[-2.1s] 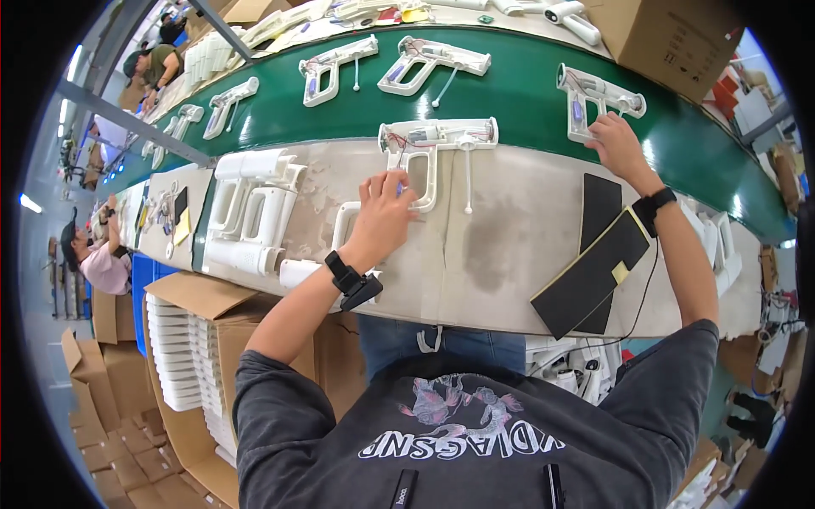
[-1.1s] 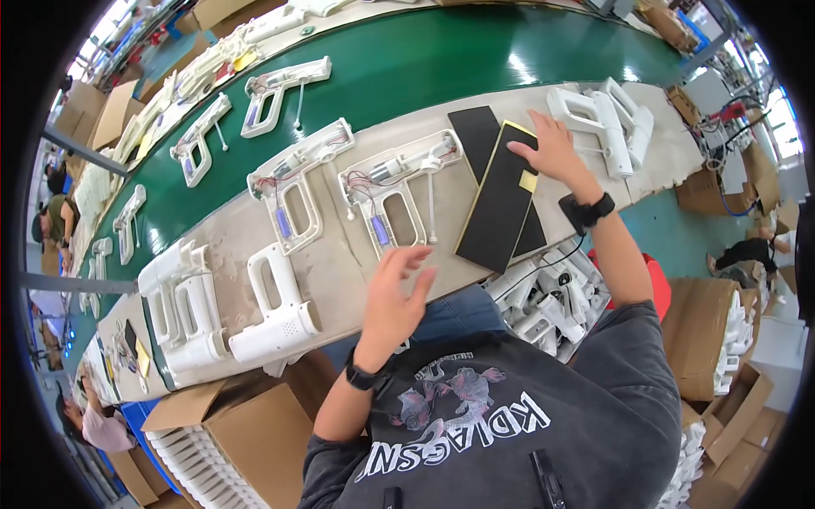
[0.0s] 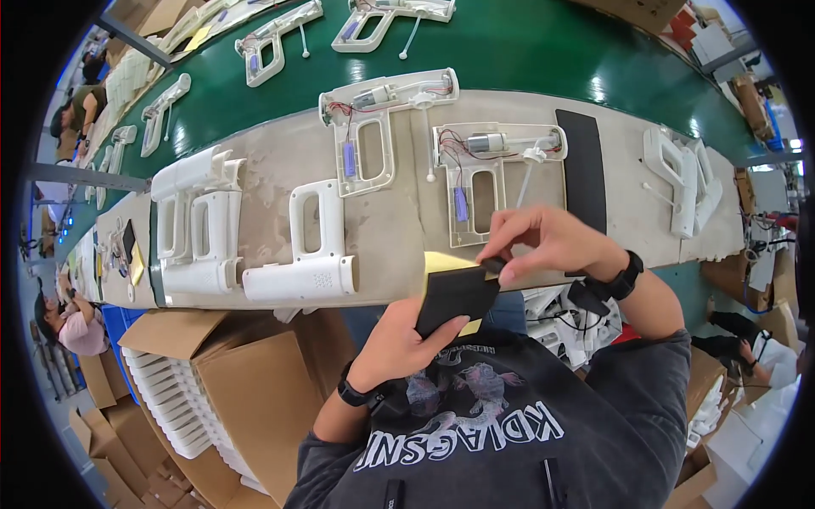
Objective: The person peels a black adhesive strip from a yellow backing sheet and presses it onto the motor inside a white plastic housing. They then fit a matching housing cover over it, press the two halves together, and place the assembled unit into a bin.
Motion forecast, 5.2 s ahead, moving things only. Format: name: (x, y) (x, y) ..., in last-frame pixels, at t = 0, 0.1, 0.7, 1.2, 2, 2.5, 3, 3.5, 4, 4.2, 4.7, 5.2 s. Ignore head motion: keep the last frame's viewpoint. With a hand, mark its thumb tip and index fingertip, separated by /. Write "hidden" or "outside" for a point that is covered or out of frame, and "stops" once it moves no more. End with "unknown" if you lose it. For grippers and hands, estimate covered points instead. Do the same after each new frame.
open white housing with motor: (488, 164) (488, 164) (488, 164) (488, 164) (488, 164) (488, 164) (486, 170) (486, 172) (488, 170) (480, 169) (474, 177) (483, 174)
yellow backing sheet with black adhesive strips: (457, 295) (450, 290) (441, 271) (440, 292) (411, 282) (407, 236) (407, 236) (407, 236) (407, 236) (407, 236) (396, 239) (399, 300)
small black adhesive strip: (493, 266) (505, 181) (485, 139) (490, 140) (494, 141) (483, 135) (503, 111) (513, 134) (513, 133) (497, 143) stops
left hand: (462, 322)/(462, 293) (457, 316)/(456, 288) (449, 291)/(446, 262) (449, 313)/(442, 277) (420, 288)/(389, 239) (471, 146)/(474, 128) (476, 147)/(479, 136) (482, 153)/(486, 139) (479, 154)/(483, 138) (454, 144)/(451, 124) (396, 228)/(350, 194) (407, 320)/(404, 283)
right hand: (502, 271)/(484, 250) (509, 200)/(498, 177) (487, 172)/(480, 145) (460, 285)/(445, 258) (503, 178)/(495, 150) (489, 146)/(484, 130) (508, 122)/(507, 106) (514, 146)/(510, 128) (513, 147)/(513, 126) (498, 157)/(501, 136) (470, 164)/(461, 147) (425, 291)/(407, 271)

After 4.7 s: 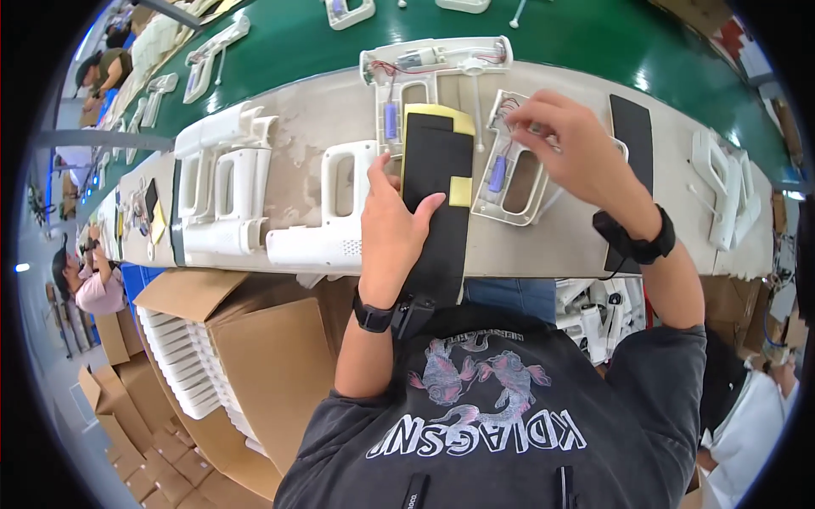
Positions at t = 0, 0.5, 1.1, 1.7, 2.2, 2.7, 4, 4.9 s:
yellow backing sheet with black adhesive strips: (436, 210) (434, 275) (452, 271) (461, 271) (455, 254) (419, 225) (446, 217) (423, 237)
small black adhesive strip: hidden (452, 257) (500, 175) stops
small black adhesive strip: hidden hidden (429, 235) (450, 145) (432, 55) (418, 52) stops
small black adhesive strip: hidden hidden hidden hidden hidden (414, 175) (388, 117) (388, 117)
left hand: (437, 198)/(389, 157) (439, 298)/(440, 258) (447, 281)/(448, 247) (450, 281)/(455, 250) (444, 252)/(449, 228) (397, 208)/(404, 195) (426, 207)/(408, 179) (209, 173)/(177, 157)
right hand: (522, 138)/(514, 119) (463, 268)/(446, 245) (519, 178)/(488, 164) (458, 157)/(449, 142) (443, 60)/(432, 46) (428, 163)/(414, 156) (416, 119)/(393, 92) (459, 220)/(419, 207)

